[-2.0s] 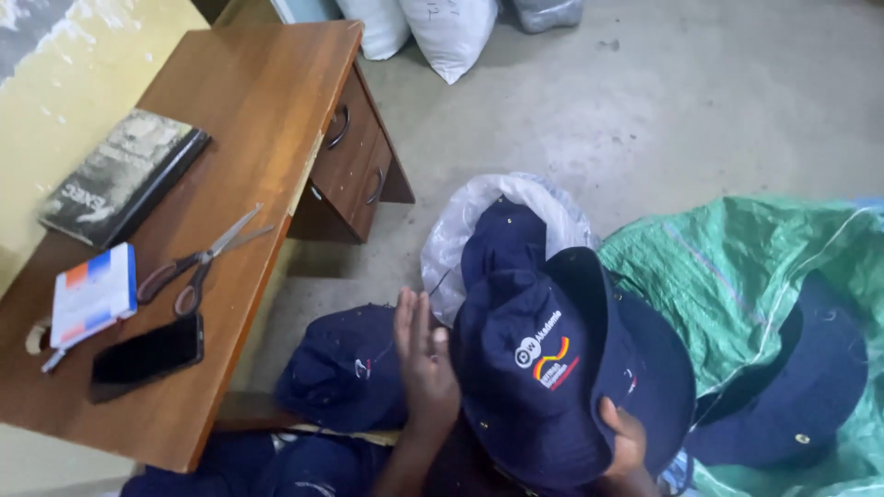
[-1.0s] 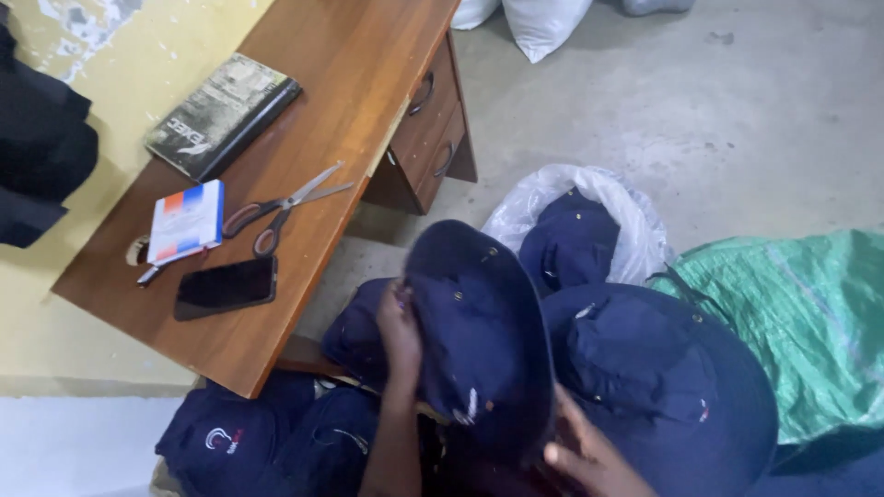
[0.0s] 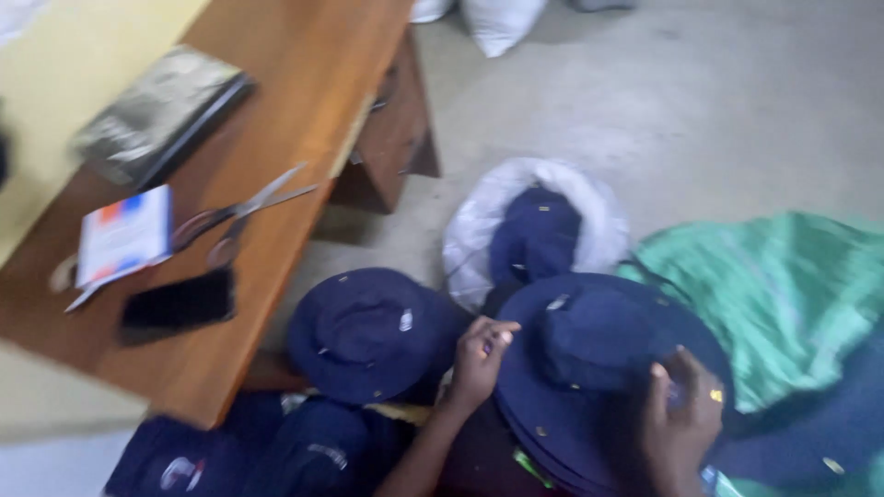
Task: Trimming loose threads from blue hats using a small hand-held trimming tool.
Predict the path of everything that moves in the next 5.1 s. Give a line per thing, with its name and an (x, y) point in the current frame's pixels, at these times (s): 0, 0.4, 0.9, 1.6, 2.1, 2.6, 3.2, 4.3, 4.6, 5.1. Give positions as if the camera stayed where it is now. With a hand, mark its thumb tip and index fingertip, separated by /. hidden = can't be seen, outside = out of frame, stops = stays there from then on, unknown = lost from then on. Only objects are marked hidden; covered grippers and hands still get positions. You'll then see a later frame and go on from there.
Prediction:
navy bucket hat with embroidered logos: (610, 370) (616, 374) (641, 372) (604, 370) (612, 375) (651, 327) (645, 349) (602, 342) stops
small purple thread snips: hidden (601, 374) (541, 352) (581, 362) (605, 368) (539, 313) (587, 385) (582, 398) (590, 402) (592, 401)
left hand: (506, 332)/(519, 327) (585, 373)/(608, 365) (574, 346)/(574, 349) (594, 350)/(594, 360) (635, 374)/(607, 334) (572, 302)/(563, 303) (618, 376)/(607, 361) (577, 402)/(595, 374) (579, 400)/(597, 388) (580, 398)/(602, 385)
right hand: (663, 370)/(680, 351) (676, 370)/(668, 361) (790, 388)/(729, 372) (711, 383)/(705, 368) (710, 389)/(717, 377) (720, 389)/(741, 376) (651, 415)/(660, 380) (619, 387)/(611, 366) (618, 381)/(615, 376) (623, 380)/(616, 371)

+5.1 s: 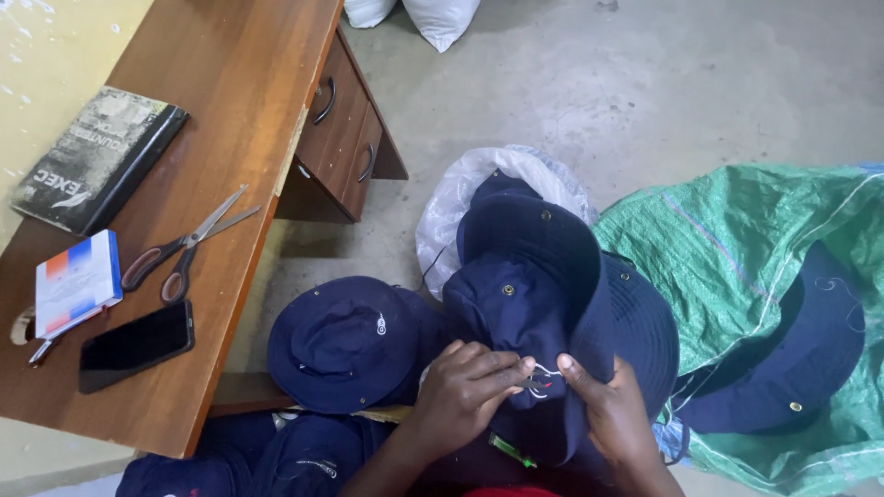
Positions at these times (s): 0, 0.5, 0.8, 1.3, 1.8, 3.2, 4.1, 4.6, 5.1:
small purple thread snips: (528, 382) (535, 381) (537, 375) (543, 377) (546, 377) (546, 377) (534, 369) (525, 373) (517, 377)
left hand: (518, 382)/(534, 366) (530, 379)/(543, 367) (531, 378)/(539, 363) (530, 368)/(548, 366) (531, 370)/(551, 366) (526, 370)/(552, 365) (527, 374)/(537, 353) (526, 382)/(519, 360) (519, 384)/(509, 369)
right hand: (561, 357)/(557, 349) (564, 356)/(560, 357) (565, 358)/(563, 353) (567, 358)/(569, 358) (570, 358)/(569, 348) (570, 359)/(567, 354) (570, 358)/(556, 347) (559, 363)/(552, 357) (553, 375)/(536, 353)

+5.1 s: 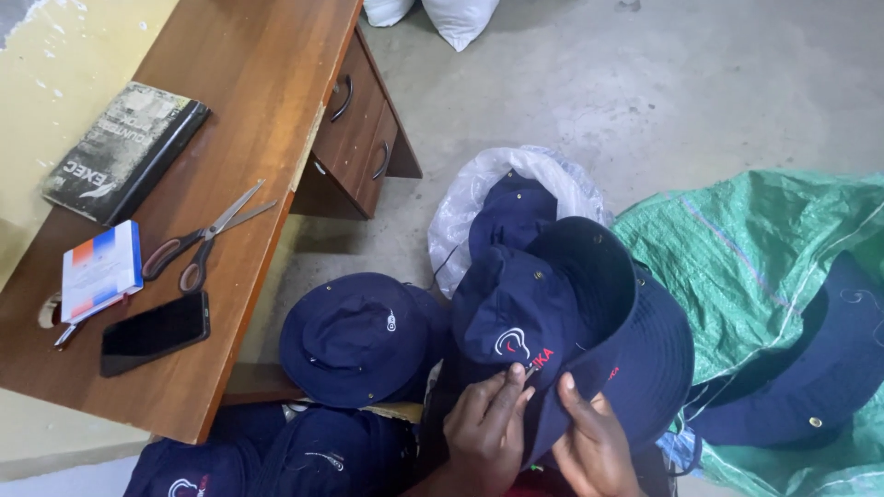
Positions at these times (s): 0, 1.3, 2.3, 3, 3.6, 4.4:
navy bucket hat with embroidered logos: (541, 326) (545, 343) stops
small purple thread snips: (526, 377) (535, 404) (536, 383) (537, 382) (542, 380) (551, 385)
left hand: (528, 384)/(518, 368) (542, 412)/(534, 384) (541, 392)/(534, 370) (542, 388)/(533, 371) (543, 387)/(538, 371) (556, 390)/(554, 375)
right hand: (563, 377)/(547, 354) (580, 375)/(572, 364) (580, 362)/(572, 358) (580, 364)/(573, 354) (575, 362)/(568, 351) (578, 363)/(577, 363)

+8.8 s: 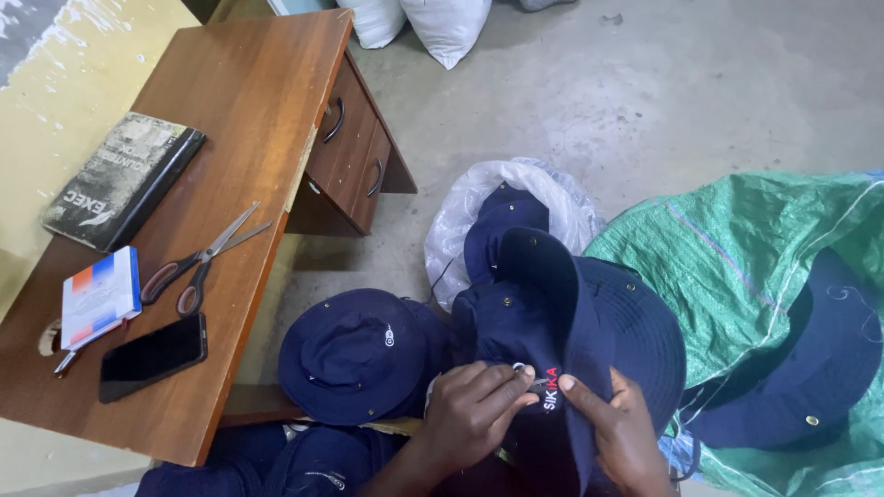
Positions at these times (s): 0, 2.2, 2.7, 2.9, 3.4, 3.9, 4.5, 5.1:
navy bucket hat with embroidered logos: (533, 353) (575, 370) (566, 368) (552, 340) (539, 356) (535, 350) (532, 353) (531, 359)
small purple thread snips: (535, 387) (470, 386) (498, 390) (436, 361) (488, 365) (504, 405) (513, 388) (519, 393)
left hand: (537, 391)/(532, 374) (497, 363)/(492, 321) (490, 374)/(506, 370) (442, 329)/(449, 354) (501, 359)/(523, 350) (519, 408)/(507, 374) (512, 389)/(507, 374) (519, 396)/(519, 385)

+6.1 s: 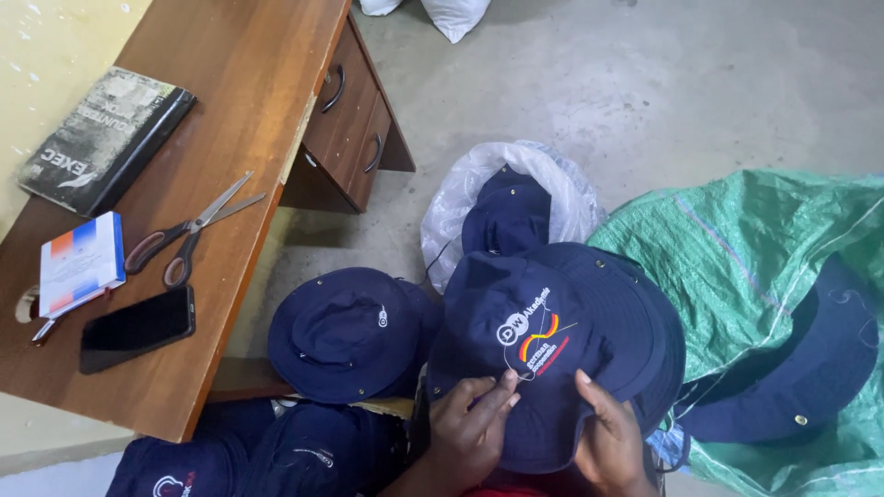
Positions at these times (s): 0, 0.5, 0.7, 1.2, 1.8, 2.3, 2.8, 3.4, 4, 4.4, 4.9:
navy bucket hat with embroidered logos: (539, 355) (541, 354) (542, 355) (528, 354) (540, 342) (570, 335) (585, 346) (587, 345) (574, 335) stops
small purple thread snips: (511, 388) (510, 387) (512, 388) (496, 396) (424, 315) (482, 399) (523, 393) (527, 393) (543, 391) stops
left hand: (509, 389)/(513, 376) (510, 390)/(512, 373) (508, 391)/(515, 375) (531, 390)/(511, 349) (441, 311)/(420, 290) (527, 420)/(517, 364) (557, 408)/(547, 366) (557, 402)/(548, 364) stops
right hand: (582, 389)/(573, 373) (577, 384)/(557, 369) (572, 408)/(573, 379) (552, 417)/(556, 392) (575, 411)/(559, 381) (563, 432)/(531, 403) (586, 393)/(608, 347) (584, 391)/(607, 345) (576, 389)/(593, 351) (579, 382)/(586, 346) (572, 418)/(574, 382)

